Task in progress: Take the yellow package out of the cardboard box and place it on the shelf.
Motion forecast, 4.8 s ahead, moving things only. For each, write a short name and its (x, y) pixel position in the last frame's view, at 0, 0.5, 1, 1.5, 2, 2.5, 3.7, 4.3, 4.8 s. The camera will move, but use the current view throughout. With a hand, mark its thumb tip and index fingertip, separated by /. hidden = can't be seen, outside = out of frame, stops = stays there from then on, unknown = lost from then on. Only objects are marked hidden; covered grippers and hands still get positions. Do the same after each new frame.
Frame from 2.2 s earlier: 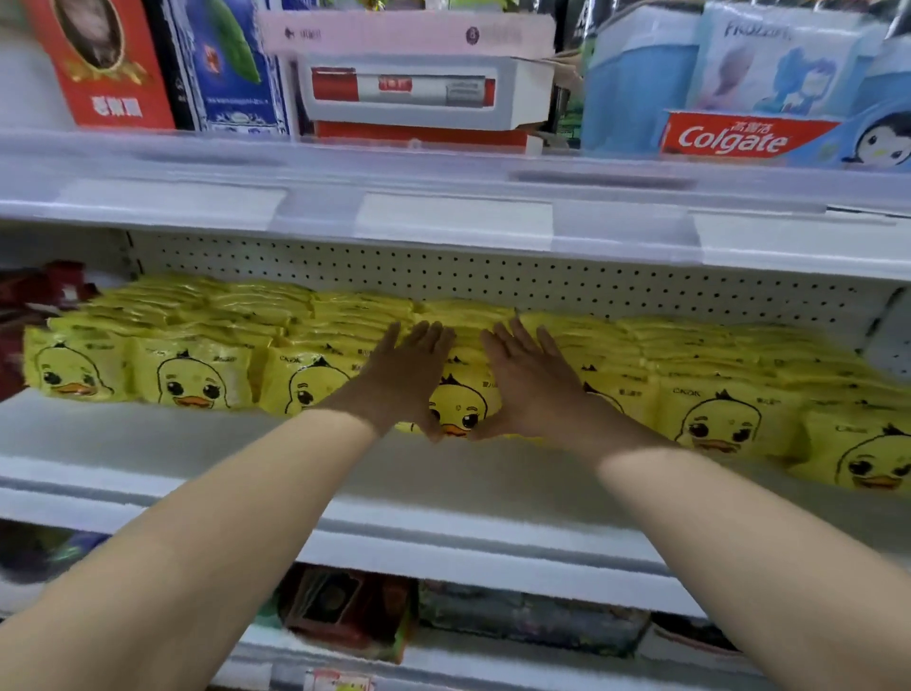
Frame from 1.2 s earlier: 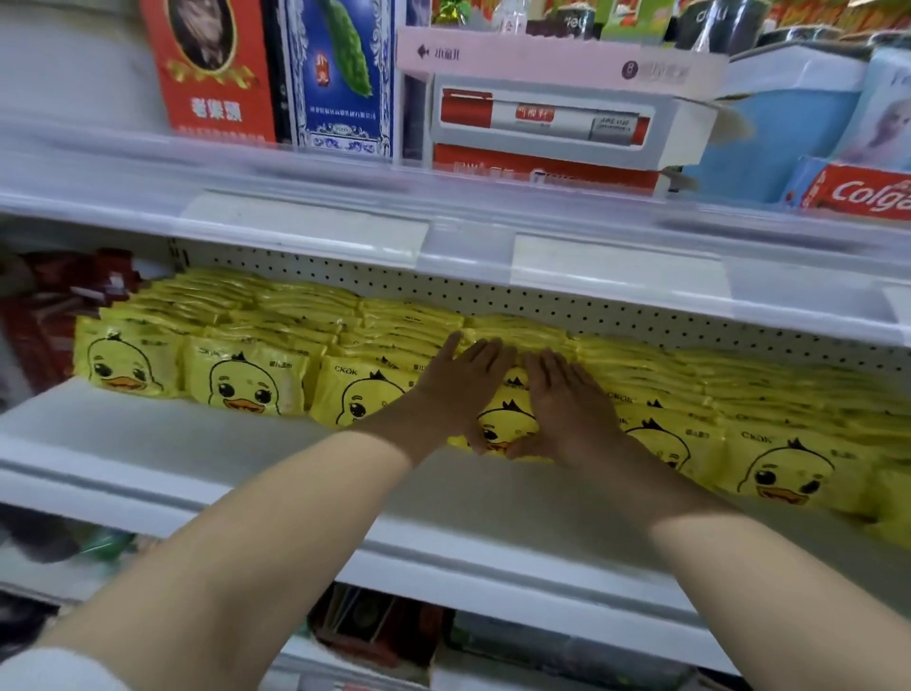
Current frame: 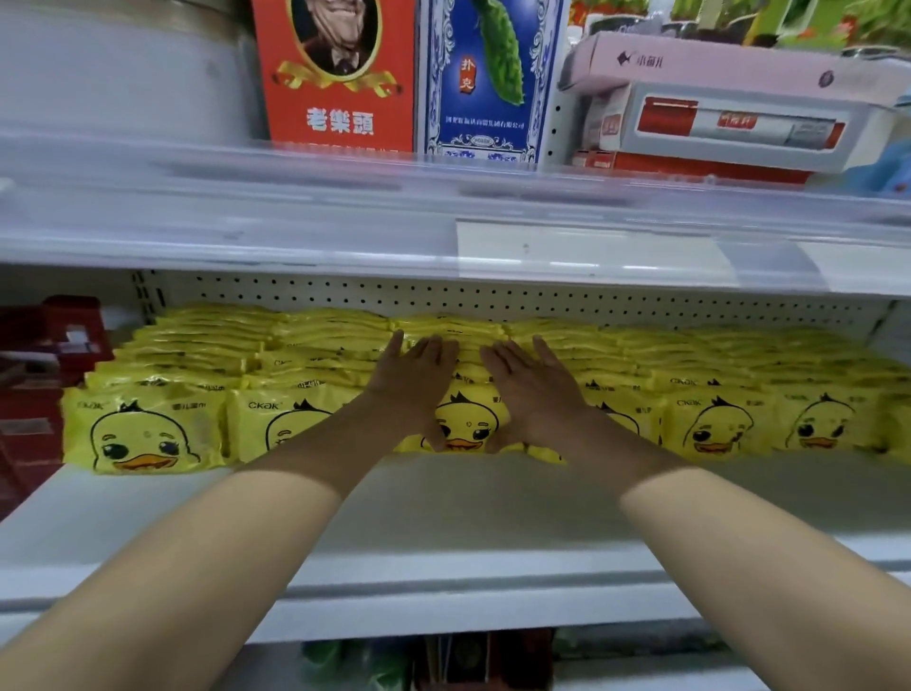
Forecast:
yellow duck-print package: (295, 423) (295, 423) (312, 427) stops
left hand: (443, 445)/(451, 334) (366, 426)/(372, 295) (283, 475)/(311, 339) (292, 464)/(309, 336) (293, 449)/(302, 326) (241, 481)/(205, 334) (123, 480)/(137, 347) (143, 471)/(163, 337) (148, 461)/(166, 339)
right hand: (484, 450)/(486, 340) (439, 420)/(464, 323) (317, 462)/(345, 344) (327, 462)/(343, 342) (327, 449)/(345, 337) (345, 479)/(358, 345) (151, 465)/(196, 342) (175, 461)/(200, 339) (178, 455)/(202, 338)

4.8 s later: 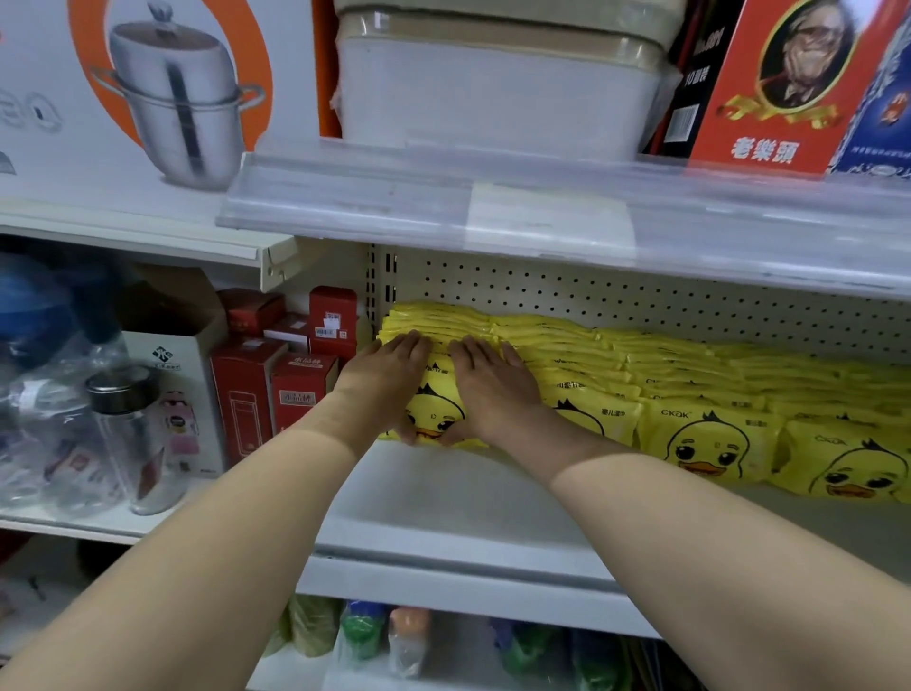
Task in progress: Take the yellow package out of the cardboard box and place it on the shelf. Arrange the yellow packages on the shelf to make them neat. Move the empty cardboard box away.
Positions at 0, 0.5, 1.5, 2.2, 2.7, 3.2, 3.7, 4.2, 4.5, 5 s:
left hand: (413, 440)/(425, 332) (443, 452)/(436, 319) outside outside outside outside outside unknown
right hand: (438, 439)/(455, 334) (519, 435)/(542, 319) outside outside outside outside outside outside outside outside

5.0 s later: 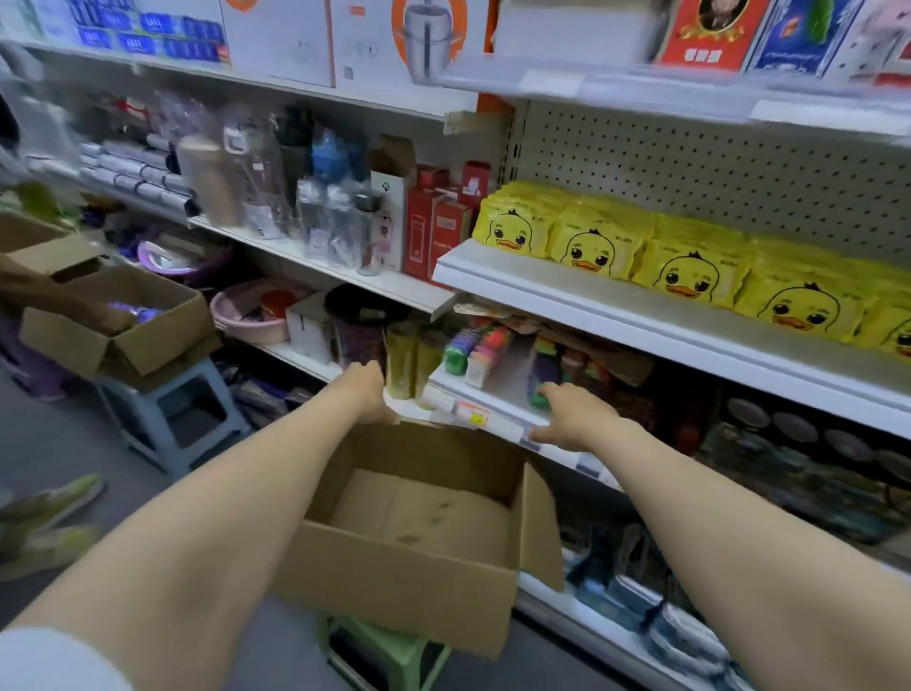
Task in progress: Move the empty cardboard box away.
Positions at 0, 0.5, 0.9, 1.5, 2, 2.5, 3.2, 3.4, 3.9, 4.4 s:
empty brown cardboard box: (416, 530) (413, 524) (414, 538) (415, 559) (420, 577) outside outside outside outside outside
left hand: (404, 416)/(372, 376) (357, 429)/(339, 402) (353, 442)/(326, 434) (336, 452)/(317, 463) (326, 478)/(316, 490) (462, 558)/(439, 565) outside outside outside outside
right hand: (526, 432)/(540, 388) (490, 463)/(515, 450) (492, 475)/(526, 456) (509, 498)/(532, 494) (536, 527)/(544, 536) outside outside unknown

